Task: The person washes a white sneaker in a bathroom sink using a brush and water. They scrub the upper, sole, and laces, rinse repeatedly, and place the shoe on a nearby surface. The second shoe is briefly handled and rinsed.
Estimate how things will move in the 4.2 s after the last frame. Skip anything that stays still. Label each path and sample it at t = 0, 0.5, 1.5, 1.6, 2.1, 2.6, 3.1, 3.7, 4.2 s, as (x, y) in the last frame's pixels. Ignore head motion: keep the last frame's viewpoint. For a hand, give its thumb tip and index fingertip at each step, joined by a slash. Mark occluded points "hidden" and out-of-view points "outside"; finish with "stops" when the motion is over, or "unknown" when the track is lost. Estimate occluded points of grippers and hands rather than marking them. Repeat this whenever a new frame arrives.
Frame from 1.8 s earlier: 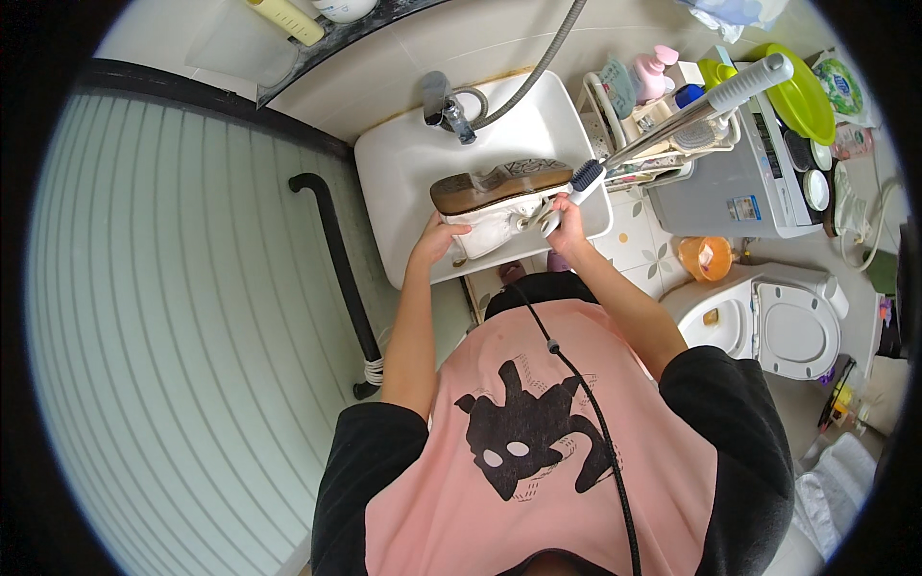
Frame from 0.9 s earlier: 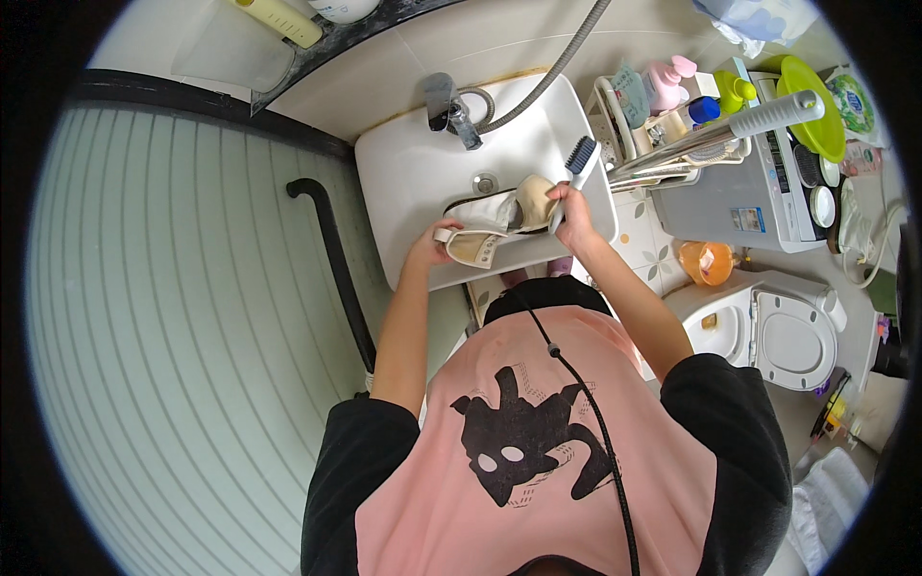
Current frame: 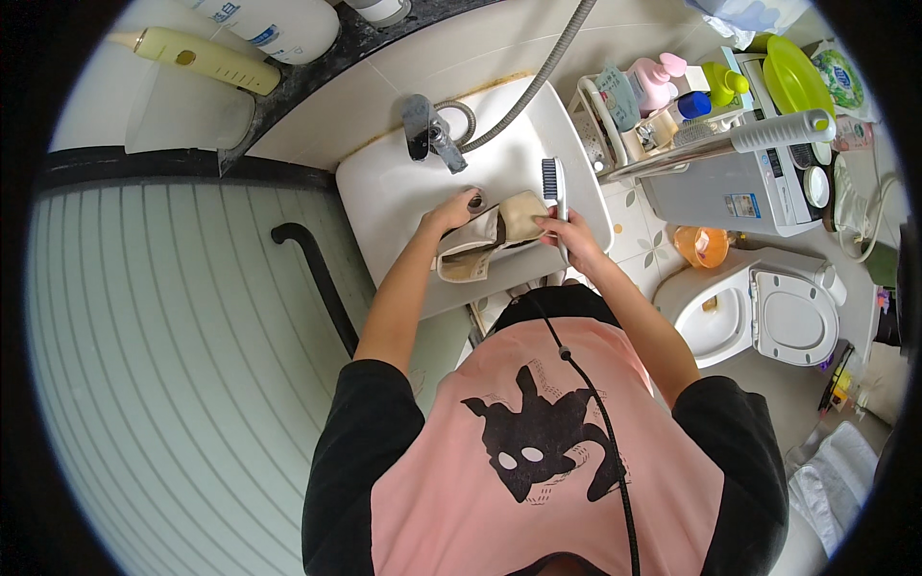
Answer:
white shoe brush with dark bristles: (555, 196) (537, 188) (519, 185) stops
left hand: (474, 211)/(478, 190) (430, 193)/(428, 178) (561, 217)/(565, 198) (581, 223)/(587, 205) (768, 227)/(772, 219) (782, 189)/(778, 179) (783, 177)/(777, 179) (783, 175)/(782, 184) (791, 193)/(795, 191)
right hand: (539, 219)/(548, 215) (536, 209)/(544, 202) (606, 221)/(594, 214) (632, 221)/(619, 215) (806, 204)/(805, 182) (793, 203)/(790, 177) (781, 191)/(779, 167) (788, 189)/(783, 179) (792, 166)/(792, 170)

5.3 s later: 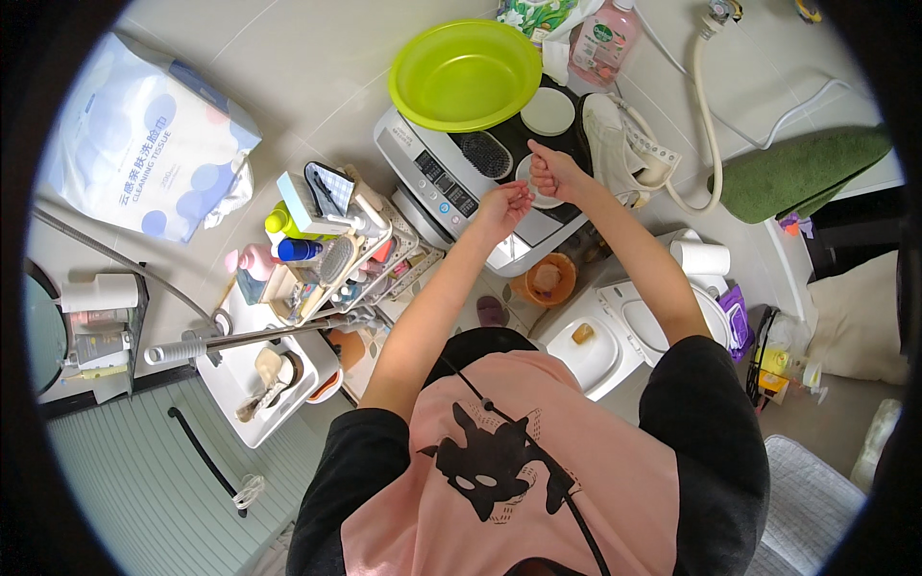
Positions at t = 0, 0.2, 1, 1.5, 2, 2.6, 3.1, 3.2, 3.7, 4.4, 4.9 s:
left hand: (519, 186)/(524, 183) (530, 184)/(536, 184) (541, 156)/(541, 175) (524, 135)/(531, 154) (534, 142)/(537, 135) (516, 145)/(523, 136) (541, 190)/(544, 194) (541, 187)/(544, 191) (544, 185)/(548, 191) (533, 186)/(540, 190) (479, 219)/(479, 229)
right hand: (531, 141)/(546, 166) (542, 128)/(548, 157) (558, 119)/(558, 140) (549, 161)/(541, 168) (553, 167)/(544, 172) (535, 167)/(538, 171) (555, 138)/(555, 161) (558, 135)/(556, 158) (566, 127)/(563, 152) (559, 121)/(559, 140) (510, 175)/(508, 187)

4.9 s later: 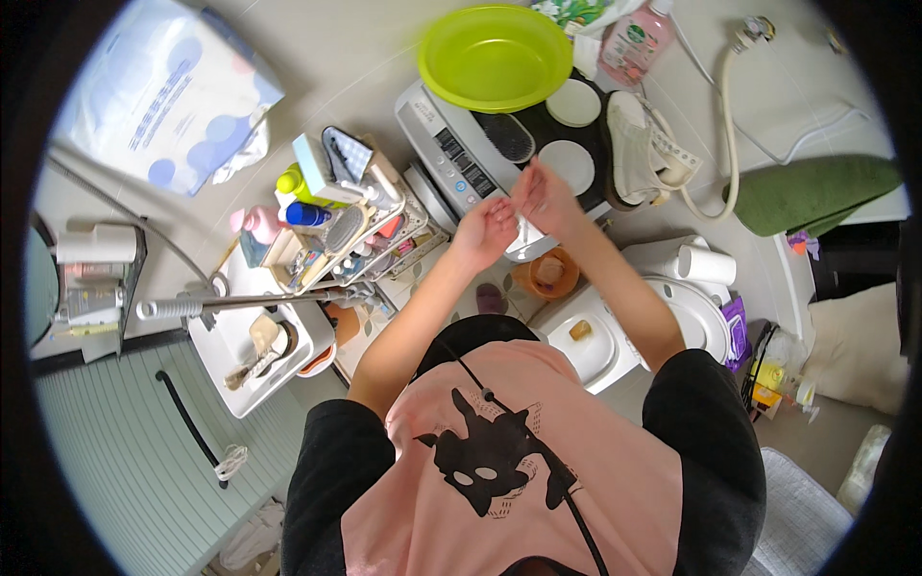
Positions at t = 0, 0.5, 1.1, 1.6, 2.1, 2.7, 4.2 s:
white high-top sneaker: (264, 350) (264, 350) (274, 356) (276, 356) (283, 358) (283, 357) (272, 357)
left hand: (496, 201)/(495, 211) (280, 349)/(282, 352) (259, 333)/(262, 331) (262, 346)/(263, 354) (274, 361)/(278, 341) (280, 373)/(278, 346) (274, 387)/(264, 356)
right hand: (532, 160)/(529, 172) (302, 320)/(303, 329) (268, 335)/(271, 341) (269, 335)/(274, 330) (279, 342)/(277, 324) (284, 365)/(274, 346) (280, 348)/(266, 336)

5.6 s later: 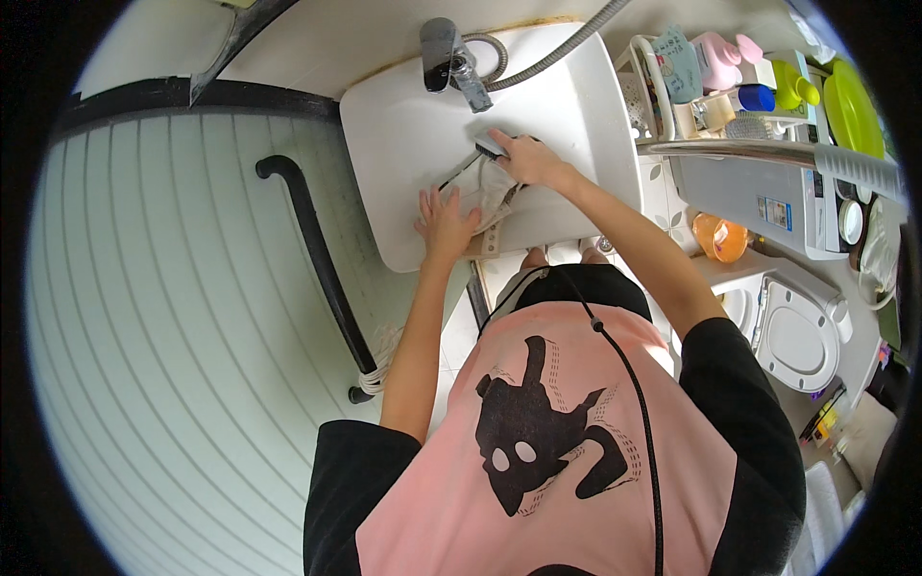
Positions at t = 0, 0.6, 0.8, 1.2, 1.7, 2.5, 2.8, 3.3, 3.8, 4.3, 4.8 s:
white shoe brush with dark bristles: (497, 153) (436, 211) (486, 173) (522, 153) (519, 159) (492, 193) (503, 184) (482, 208) (491, 189) (517, 173) (496, 196)
left hand: (476, 206)/(459, 194) (457, 217)/(431, 202) (459, 227)/(442, 201) (459, 210)/(463, 198) (495, 211)/(469, 190) (471, 199)/(486, 180) (469, 186)/(483, 182) (458, 189)/(480, 182) (458, 196)/(479, 182) (458, 195)/(481, 180) (471, 186)/(484, 179)
right hand: (505, 161)/(494, 137) (452, 206)/(443, 187) (492, 184)/(480, 167) (524, 175)/(516, 146) (526, 180)/(524, 150) (509, 205)/(506, 174) (513, 201)/(511, 169) (498, 217)/(494, 184) (498, 214)/(495, 182) (518, 201)/(517, 169) (512, 205)/(510, 174)

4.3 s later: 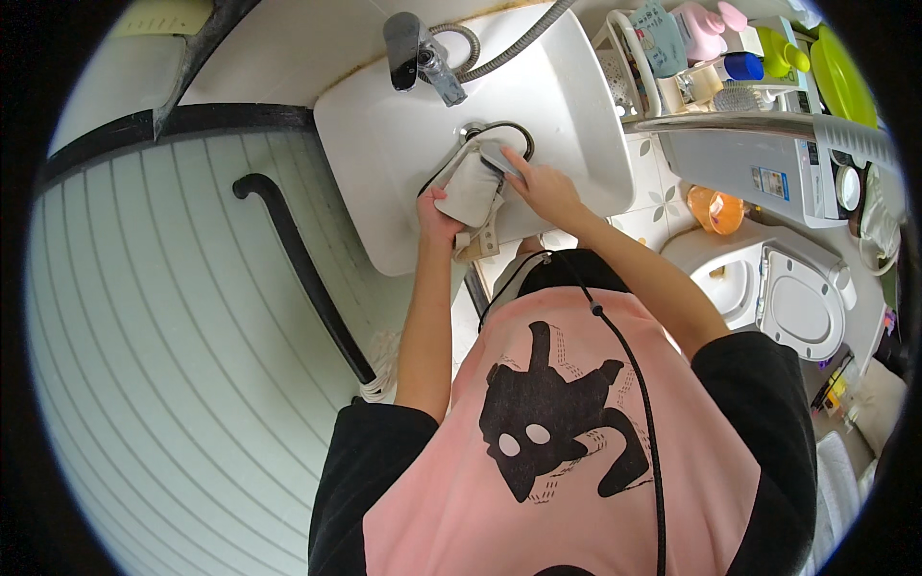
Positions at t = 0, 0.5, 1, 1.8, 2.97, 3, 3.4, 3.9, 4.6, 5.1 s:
white shoe brush with dark bristles: (500, 163) (480, 189) (496, 155) (504, 145) (548, 118) (541, 121) (531, 121) hidden hidden hidden
left hand: (443, 192)/(465, 174) (455, 181)/(468, 172) (474, 169)/(478, 158) (470, 182)/(475, 159) (468, 177)/(478, 158) (468, 175)/(476, 158) (466, 137)/(470, 130) (732, 189)/(737, 187) (822, 215)/(824, 209) (820, 207)/(822, 204)
right hand: (503, 192)/(499, 159) (499, 197)/(493, 165) (501, 176)/(501, 145) (506, 171)/(503, 139) (554, 139)/(566, 113) (550, 141)/(561, 114) (567, 130)/(547, 122) (783, 170)/(784, 178) (808, 168)/(813, 151) (810, 169)/(808, 161)

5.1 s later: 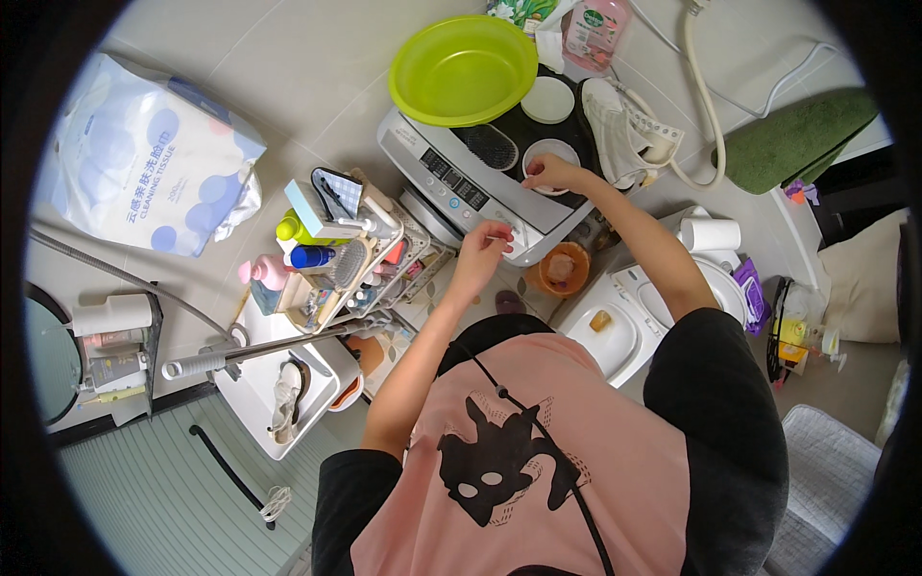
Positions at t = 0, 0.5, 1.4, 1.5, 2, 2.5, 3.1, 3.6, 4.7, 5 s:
small white wet pad: hidden (536, 171) (556, 169) (555, 168) (555, 165) (549, 168) (542, 172) (551, 171) hidden hidden
left hand: (502, 242)/(509, 232) (541, 203)/(547, 196) (560, 182)/(562, 182) (562, 180)/(563, 180) (567, 171)/(564, 167) (542, 141)/(545, 160) (528, 128)/(536, 131) (528, 124)/(532, 122) (477, 169)/(476, 162) (420, 204)/(422, 199)
right hand: (525, 188)/(528, 179) (535, 184)/(528, 177) (551, 120)/(557, 142) (555, 117)/(559, 141) (561, 112)/(562, 134) (567, 124)/(562, 136) (558, 153)/(546, 159) (557, 167)/(547, 163) (570, 111)/(566, 135) (491, 160)/(465, 161)

